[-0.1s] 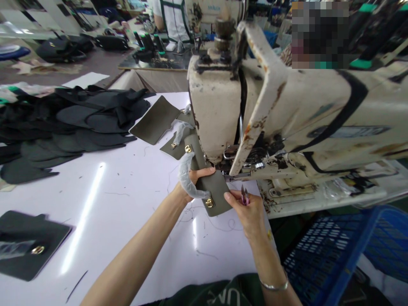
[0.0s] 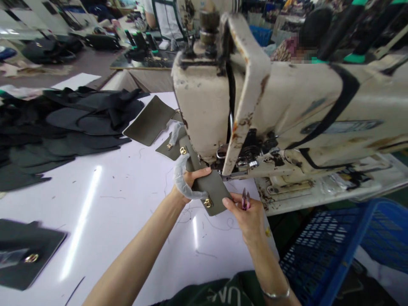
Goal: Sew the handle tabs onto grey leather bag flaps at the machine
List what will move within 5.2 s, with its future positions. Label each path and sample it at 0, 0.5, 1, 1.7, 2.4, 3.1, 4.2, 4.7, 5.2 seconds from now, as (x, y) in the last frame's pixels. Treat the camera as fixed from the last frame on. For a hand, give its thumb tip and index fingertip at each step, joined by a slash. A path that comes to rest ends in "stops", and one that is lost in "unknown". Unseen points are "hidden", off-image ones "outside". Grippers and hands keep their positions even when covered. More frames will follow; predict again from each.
grey leather flap with wrapped handle: (205, 178) (208, 183) (205, 181) (207, 182) (204, 174) (204, 170) (199, 160) (197, 159) (195, 158)
pink thread snips: (245, 201) (247, 207) (249, 198) (261, 176) (257, 187) (243, 194) (234, 186) (226, 188) (223, 186)
left hand: (212, 169)/(209, 162) (213, 170)/(210, 165) (213, 169)/(209, 161) (215, 173)/(207, 170) (216, 171)/(208, 165) (213, 164)/(214, 157) (206, 145)/(204, 147) (203, 145)/(202, 143) (201, 148)/(200, 149)
right hand: (224, 199)/(224, 195) (226, 204)/(224, 207) (231, 194)/(236, 210) (242, 182)/(248, 190) (236, 187)/(237, 192) (222, 192)/(220, 201) (217, 176)/(215, 189) (213, 178)/(210, 186) (212, 175)/(211, 190)

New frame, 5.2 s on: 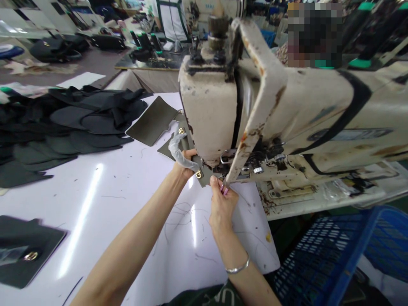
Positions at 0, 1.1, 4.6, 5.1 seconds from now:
grey leather flap with wrapped handle: (196, 160) (179, 171) (183, 185) (182, 182)
left hand: (203, 150)/(202, 151) (191, 166)/(186, 163) unknown
right hand: (214, 177)/(212, 193) (217, 178)/(216, 193) (220, 176)/(213, 188) (216, 174)/(208, 185)

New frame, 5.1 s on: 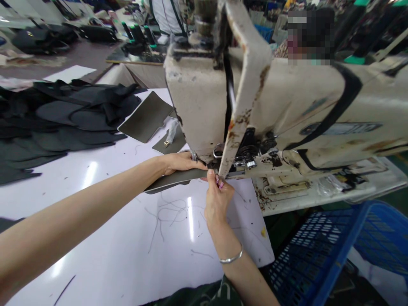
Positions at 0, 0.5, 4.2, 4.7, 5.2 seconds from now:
grey leather flap with wrapped handle: (177, 178) (171, 188) hidden hidden (181, 160)
pink thread snips: (220, 181) (219, 180) hidden hidden outside

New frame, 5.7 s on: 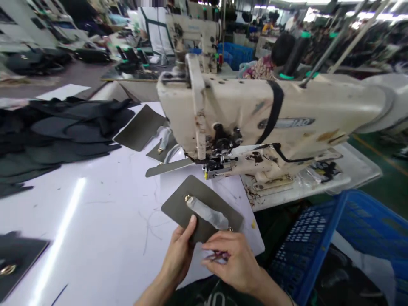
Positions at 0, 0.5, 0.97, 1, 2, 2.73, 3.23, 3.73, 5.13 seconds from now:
grey leather flap with wrapped handle: (171, 167) (171, 167) hidden hidden hidden hidden hidden hidden (159, 167)
grey leather flap with wrapped handle: (201, 212) (174, 197) (173, 167) (174, 165) (178, 151) (175, 150) (164, 151) (146, 171) (165, 185)
pink thread snips: (218, 256) (219, 213) (215, 191) (215, 189) (216, 179) (209, 181) (209, 179) (213, 181) (182, 183)
left hand: (196, 218)/(200, 216) (168, 195)/(169, 190) (178, 174)/(175, 174) (179, 173)/(175, 172) (182, 155)/(179, 153) (180, 155)/(176, 153) (176, 160)/(170, 156) (176, 181)/(171, 176) (186, 164)/(191, 159)
right hand: (209, 256)/(203, 248) (201, 211)/(212, 228) (198, 190)/(198, 202) (198, 188)/(197, 201) (201, 172)/(198, 182) (197, 171)/(193, 180) (199, 170)/(194, 180) (204, 172)/(204, 187) (173, 180)/(165, 190)

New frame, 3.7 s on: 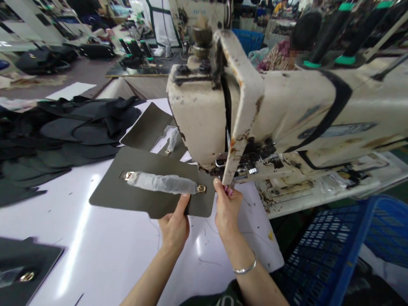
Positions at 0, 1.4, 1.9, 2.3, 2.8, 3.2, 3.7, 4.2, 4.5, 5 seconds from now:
grey leather flap with wrapped handle: hidden (169, 171) (172, 173) (177, 171) (163, 126) stops
grey leather flap with wrapped handle: (156, 184) (178, 203) (178, 203) (178, 203) (178, 203) (192, 204) (194, 199) stops
pink thread snips: (228, 190) (198, 199) (197, 188) (197, 181) (242, 201) (231, 190) (240, 193) (240, 191) (240, 190) (245, 198)
left hand: (188, 191)/(183, 183) (197, 168)/(202, 162) (175, 169)/(182, 159) (175, 166)/(182, 163) (198, 178)/(201, 171) (217, 213)/(225, 223) (213, 203)/(214, 217) (213, 202)/(219, 213) stops
right hand: (218, 180)/(219, 196) (188, 198)/(178, 207) unknown

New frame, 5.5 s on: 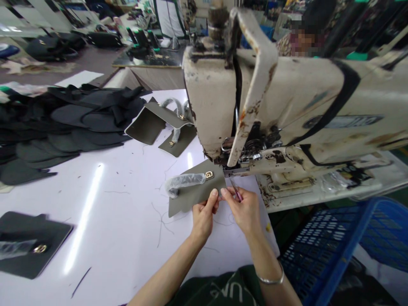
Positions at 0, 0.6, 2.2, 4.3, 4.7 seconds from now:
grey leather flap with wrapped handle: (196, 187) (193, 186) (177, 183) (178, 198) (203, 215)
pink thread snips: (236, 191) (242, 189) (236, 183) (226, 179) (233, 179)
left hand: (217, 190)/(217, 208) (212, 178)/(210, 163) (224, 171)/(226, 163) (217, 160)/(211, 172) (216, 168)/(216, 179)
right hand: (224, 190)/(222, 195) (225, 187)/(226, 201) (222, 177)/(224, 192) (215, 169)/(211, 180) (217, 171)/(215, 178)

